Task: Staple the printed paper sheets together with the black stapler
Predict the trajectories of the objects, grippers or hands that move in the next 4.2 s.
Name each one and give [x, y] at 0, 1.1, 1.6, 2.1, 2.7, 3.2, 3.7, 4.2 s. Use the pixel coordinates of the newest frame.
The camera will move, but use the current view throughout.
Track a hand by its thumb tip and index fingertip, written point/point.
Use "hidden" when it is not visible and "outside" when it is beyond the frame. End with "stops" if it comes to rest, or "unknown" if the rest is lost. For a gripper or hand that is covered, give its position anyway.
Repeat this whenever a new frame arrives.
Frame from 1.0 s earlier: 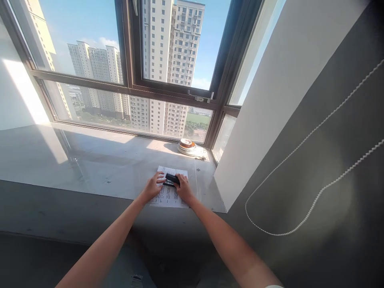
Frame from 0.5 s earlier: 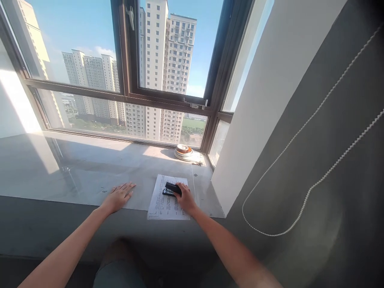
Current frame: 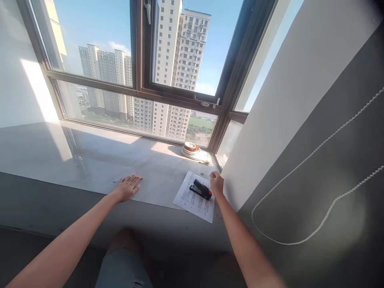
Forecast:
black stapler: [201, 190] [201, 190] [201, 190] [201, 190] [180, 184] [185, 181] [204, 181] [202, 182]
printed white paper sheets: [196, 197] [152, 185] [177, 192] [180, 193] [180, 193] [178, 194] [177, 197] [177, 199]
left hand: [139, 185]/[143, 179] [125, 176]/[128, 175] [128, 177]/[130, 178] [129, 179]/[131, 179] [148, 179]/[149, 177] [167, 178]/[171, 174] [167, 179]/[173, 176] [170, 180]/[174, 179]
right hand: [211, 174]/[208, 175] [155, 170]/[155, 164] [176, 176]/[174, 170] [179, 175]/[177, 171] [179, 186]/[180, 179] [185, 184]/[186, 179] [202, 182]/[203, 178] [196, 176]/[197, 178]

